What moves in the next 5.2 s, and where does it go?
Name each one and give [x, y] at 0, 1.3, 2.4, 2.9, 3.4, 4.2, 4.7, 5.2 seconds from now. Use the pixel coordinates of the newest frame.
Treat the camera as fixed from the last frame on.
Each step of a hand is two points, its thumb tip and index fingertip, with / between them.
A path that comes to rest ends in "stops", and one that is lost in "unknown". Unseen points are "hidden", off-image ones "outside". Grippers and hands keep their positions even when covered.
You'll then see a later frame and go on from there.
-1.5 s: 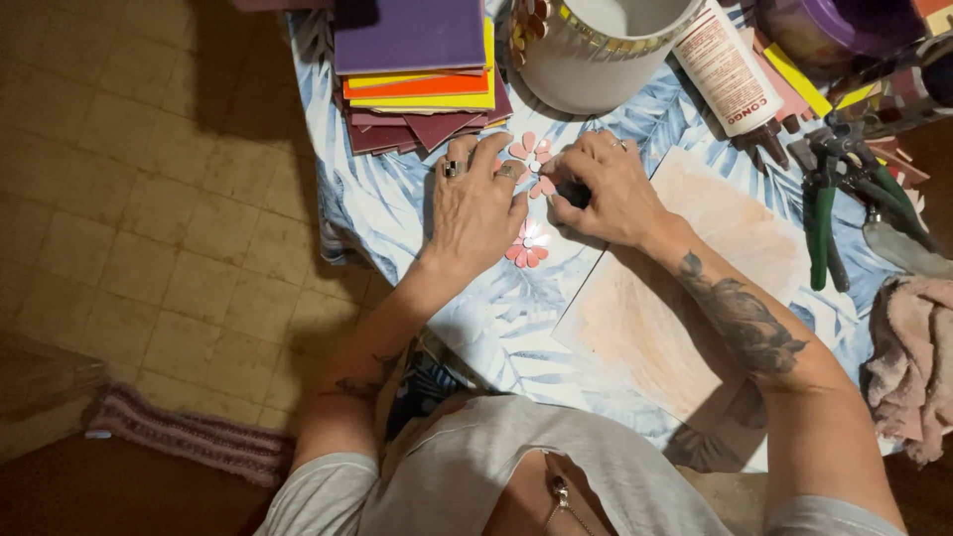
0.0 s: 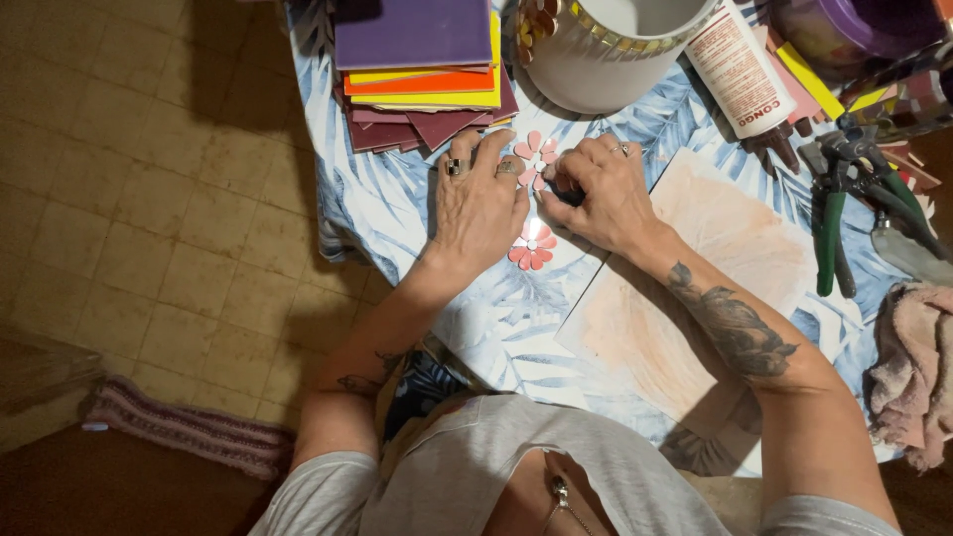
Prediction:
small pink petal-shaped tile piece: [548, 174] [565, 182] [671, 336] [680, 345] hidden hidden hidden hidden
left hand: [520, 191]/[514, 175] [518, 189]/[519, 175] [666, 350]/[677, 329] [664, 358]/[676, 333] [651, 443]/[670, 376] stops
right hand: [539, 193]/[565, 188] [565, 199]/[575, 174] [693, 321]/[691, 310] [683, 343]/[675, 352] [696, 348]/[701, 354] [675, 282]/[686, 286] [713, 403]/[715, 405] [688, 299]/[695, 306]

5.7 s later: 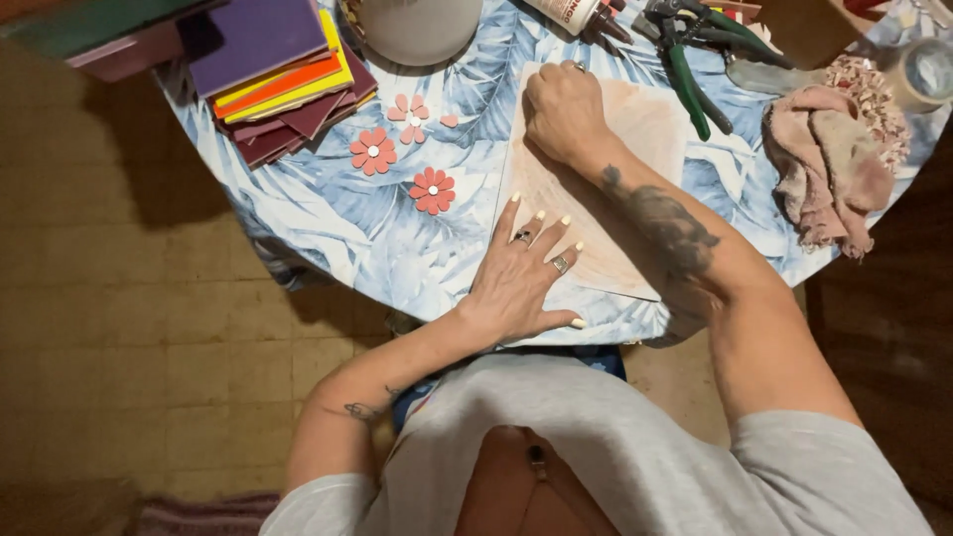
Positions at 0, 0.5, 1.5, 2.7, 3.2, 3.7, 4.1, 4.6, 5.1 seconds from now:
left hand: [581, 323]/[578, 247] [581, 321]/[574, 245] [601, 327]/[583, 256] [607, 302]/[597, 247] [589, 329]/[587, 253] [589, 330]/[588, 256] [584, 334]/[584, 255] [589, 336]/[587, 250] [594, 318]/[583, 253]
right hand: [538, 98]/[546, 101] [580, 195]/[590, 199] [643, 222]/[646, 241] [629, 242]/[638, 251] [557, 131]/[554, 149] [619, 253]/[630, 256] [562, 162]/[573, 171] [557, 124]/[552, 143] [653, 240]/[660, 240]

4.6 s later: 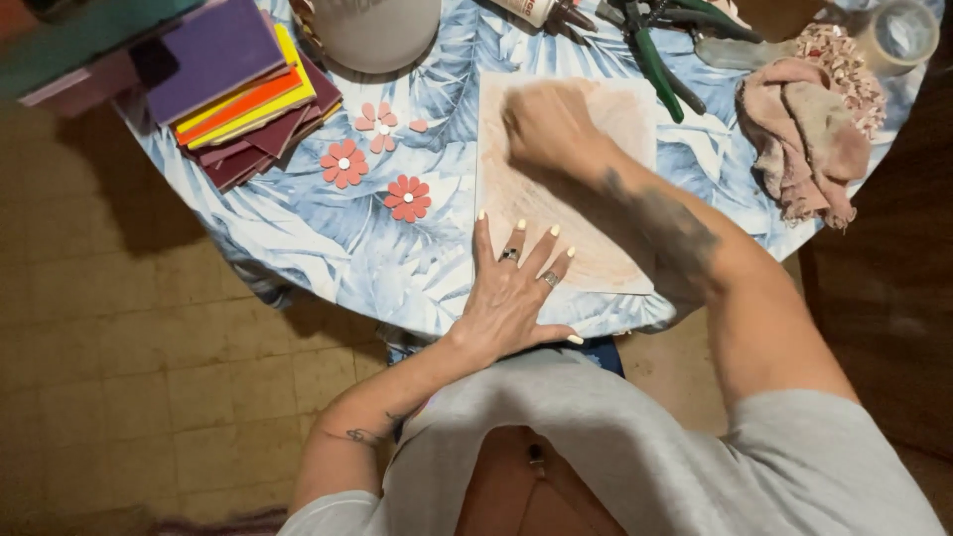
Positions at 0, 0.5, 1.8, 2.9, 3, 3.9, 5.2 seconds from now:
left hand: [578, 335]/[570, 249] [581, 317]/[565, 252] [574, 250]/[569, 239] [554, 347]/[549, 288] [551, 347]/[547, 286] [551, 348]/[551, 284] [558, 275]/[570, 241]
right hand: [530, 122]/[527, 142] [635, 233]/[643, 233] [585, 239]/[591, 242] [565, 241]/[575, 238] [511, 233]/[520, 229] [627, 239]/[635, 236] [574, 252]/[592, 257]

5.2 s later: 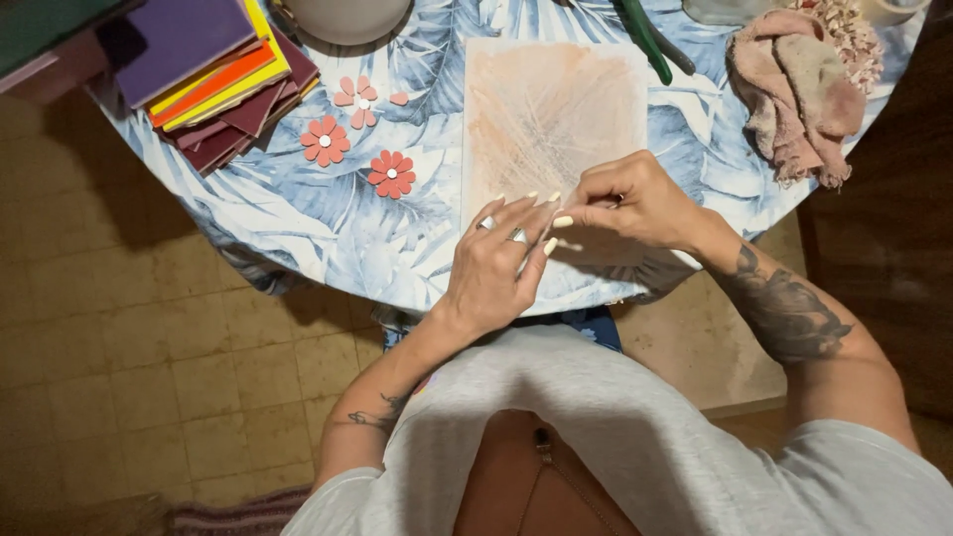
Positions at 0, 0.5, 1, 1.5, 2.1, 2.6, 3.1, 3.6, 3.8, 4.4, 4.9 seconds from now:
left hand: [546, 242]/[557, 207] [555, 240]/[553, 208] [549, 242]/[539, 207] [533, 309]/[527, 244] [536, 319]/[527, 247] [539, 237]/[546, 194] [537, 231]/[542, 208] [546, 246]/[544, 224] [521, 295]/[518, 254] [521, 323]/[519, 255] [537, 317]/[531, 250]
right hand: [561, 218]/[580, 222] [562, 212]/[582, 226] [552, 223]/[561, 240] [533, 222]/[547, 217] [594, 261]/[602, 249] [548, 217]/[555, 236] [545, 211]/[566, 244] [565, 230]/[577, 244] [586, 248]/[598, 240] [511, 223]/[531, 213] [571, 207]/[579, 225]

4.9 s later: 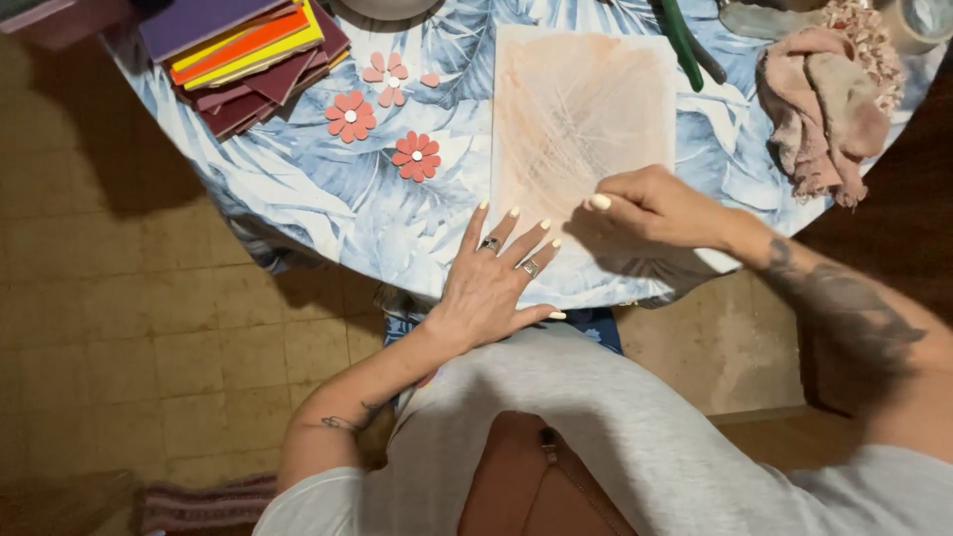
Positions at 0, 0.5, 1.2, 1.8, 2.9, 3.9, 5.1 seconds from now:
left hand: [559, 313]/[558, 245] [554, 315]/[558, 245] [566, 317]/[562, 246] [584, 222]/[585, 207] [554, 298]/[558, 230] [585, 236]/[584, 186] [557, 298]/[562, 232]
right hand: [603, 204]/[608, 224] [563, 219]/[578, 217] [670, 202]/[689, 216] [600, 210]/[617, 228] [565, 220]/[580, 214] [614, 202]/[628, 219] [518, 100]/[532, 107]

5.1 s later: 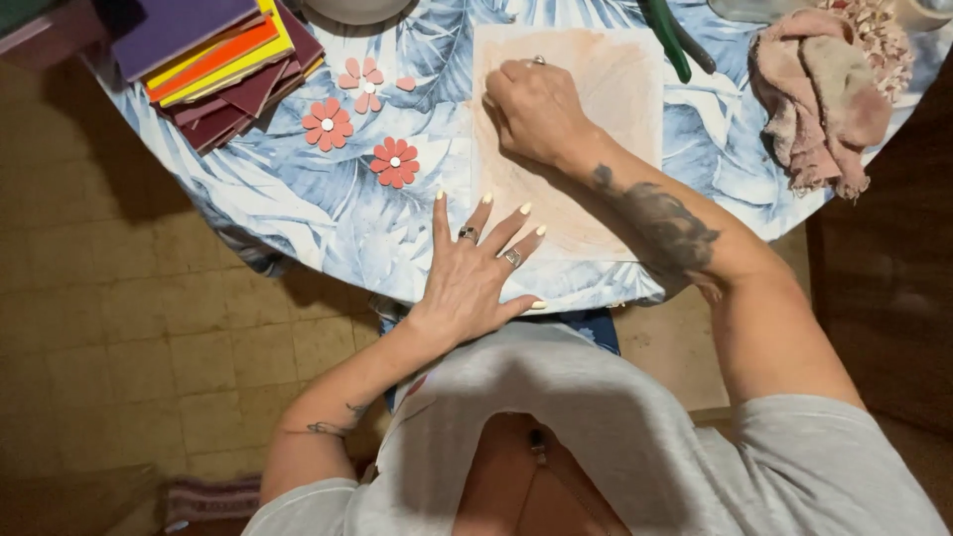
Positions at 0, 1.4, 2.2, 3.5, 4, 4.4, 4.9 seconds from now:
small pink petal-shaped tile piece: hidden [585, 201] hidden hidden hidden [593, 222] [588, 207]
left hand: [536, 300]/[540, 233] [563, 244]/[552, 194] [559, 265]/[551, 222] [538, 300]/[538, 230] [549, 260]/[542, 213] [566, 242]/[570, 206] [536, 287]/[535, 230]
right hand: [492, 96]/[508, 102] [592, 191]/[592, 208] [610, 225]/[625, 219] [490, 96]/[504, 98] [637, 198]/[643, 214] [597, 213]/[601, 238] [521, 177]/[538, 177]

